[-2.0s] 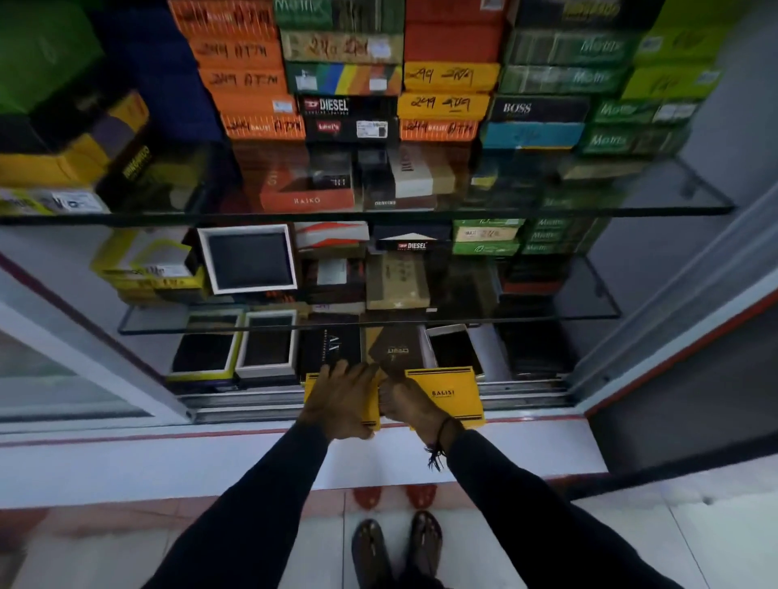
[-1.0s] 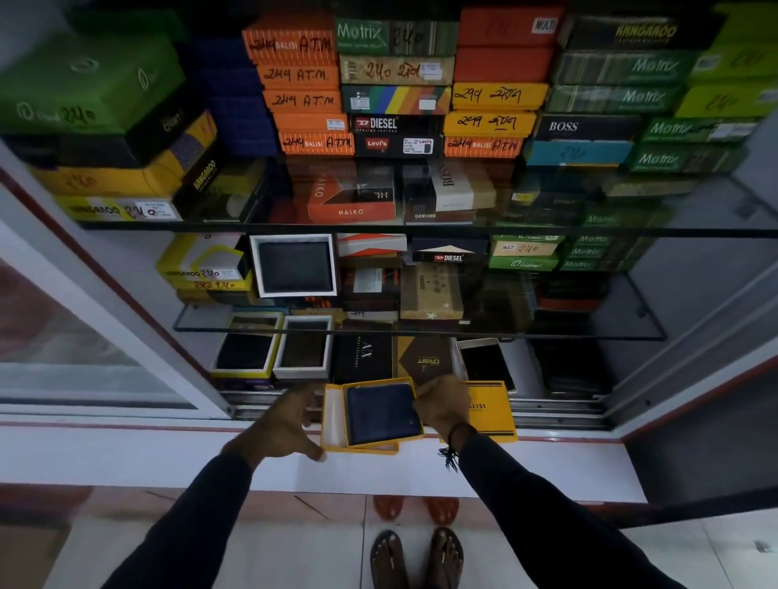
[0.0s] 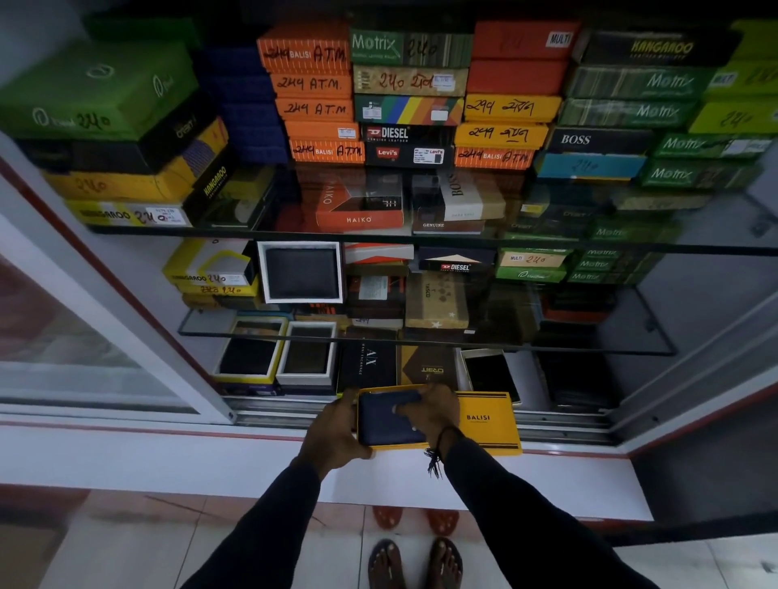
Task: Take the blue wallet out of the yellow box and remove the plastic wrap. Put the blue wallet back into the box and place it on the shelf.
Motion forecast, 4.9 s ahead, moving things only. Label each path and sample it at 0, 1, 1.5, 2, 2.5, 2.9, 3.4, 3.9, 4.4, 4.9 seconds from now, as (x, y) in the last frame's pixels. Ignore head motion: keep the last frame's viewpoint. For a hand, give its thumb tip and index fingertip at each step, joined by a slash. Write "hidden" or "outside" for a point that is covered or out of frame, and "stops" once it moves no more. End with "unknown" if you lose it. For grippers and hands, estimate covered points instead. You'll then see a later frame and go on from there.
blue wallet: (389, 418) (436, 398) (432, 397) (441, 402) (482, 437) (444, 409) (447, 405) (398, 422) (389, 420) (432, 297)
yellow box base: (389, 420) (447, 458) (447, 458) (447, 458) (447, 458) (447, 458) (447, 458) (447, 458) (396, 436) (442, 303)
left hand: (379, 462)/(368, 403) (407, 415)/(418, 406) (435, 427)/(411, 404) (440, 434)/(419, 411) (454, 456)/(457, 411) (425, 429)/(416, 373) (419, 424)/(426, 407) (369, 409)/(369, 416) (352, 422)/(360, 421) (396, 297)/(395, 284)
right hand: (387, 411)/(410, 402) (440, 404)/(428, 395) (438, 421)/(449, 408) (471, 420)/(482, 411) (481, 406)/(474, 413) (476, 405)/(466, 400) (477, 413)/(468, 396) (419, 414)/(424, 412) (413, 414)/(421, 400) (462, 295)/(480, 278)

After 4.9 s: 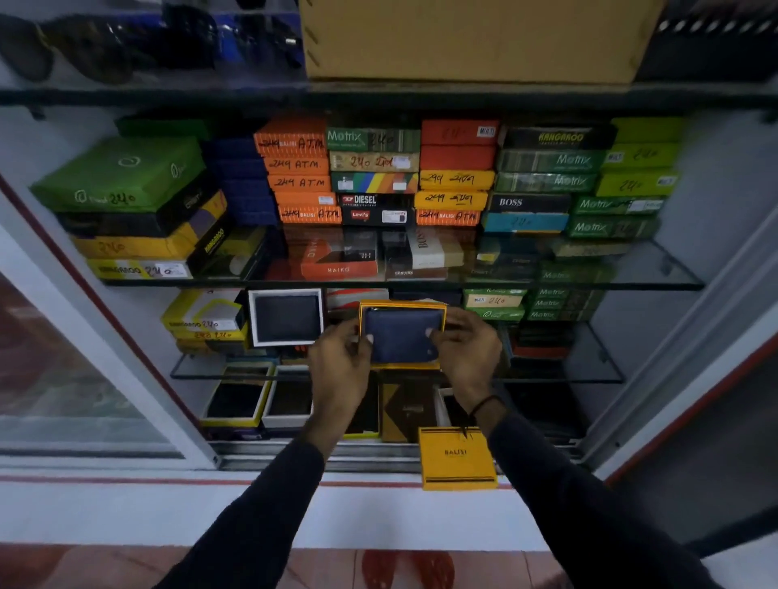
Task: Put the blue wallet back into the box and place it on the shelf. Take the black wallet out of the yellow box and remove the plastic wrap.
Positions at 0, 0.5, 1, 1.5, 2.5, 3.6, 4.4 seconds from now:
blue wallet: (401, 335) (403, 315) stops
black wallet: hidden hidden hidden hidden (400, 456) (427, 439) (426, 444)
yellow box base: (401, 336) (403, 313) stops
yellow box base: (459, 485) (459, 485) (459, 485) (481, 469) (403, 457) (417, 475) (417, 475)
yellow box lid: (456, 454) (456, 454) (475, 454) (475, 433) hidden hidden hidden
left hand: (369, 336)/(368, 324) (370, 317)/(365, 308) (482, 488)/(476, 433) (489, 479)/(476, 398) (389, 498)/(388, 444) (402, 457)/(411, 438) (415, 473)/(404, 447)
right hand: (428, 333)/(444, 318) (432, 316)/(442, 306) (508, 436)/(503, 442) (483, 443)/(486, 469) (404, 449)/(419, 445) (450, 440)/(450, 426) (476, 439)/(504, 422)

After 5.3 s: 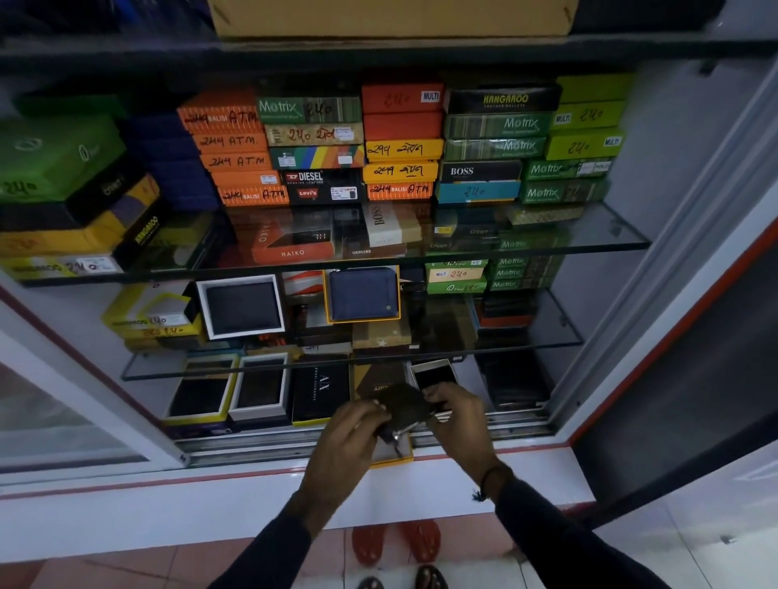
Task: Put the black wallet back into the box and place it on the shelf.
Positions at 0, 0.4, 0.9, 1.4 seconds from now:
black wallet: (400, 408) (378, 429) (379, 435) (455, 306)
yellow box base: (389, 452) (389, 452) (376, 437) (456, 307)
left hand: (375, 433)/(387, 411) (360, 428)/(357, 417) (355, 439)/(354, 442) (425, 311)/(420, 300)
right hand: (421, 420)/(421, 404) (398, 430)/(404, 420) (391, 433)/(403, 434) (476, 308)/(492, 302)

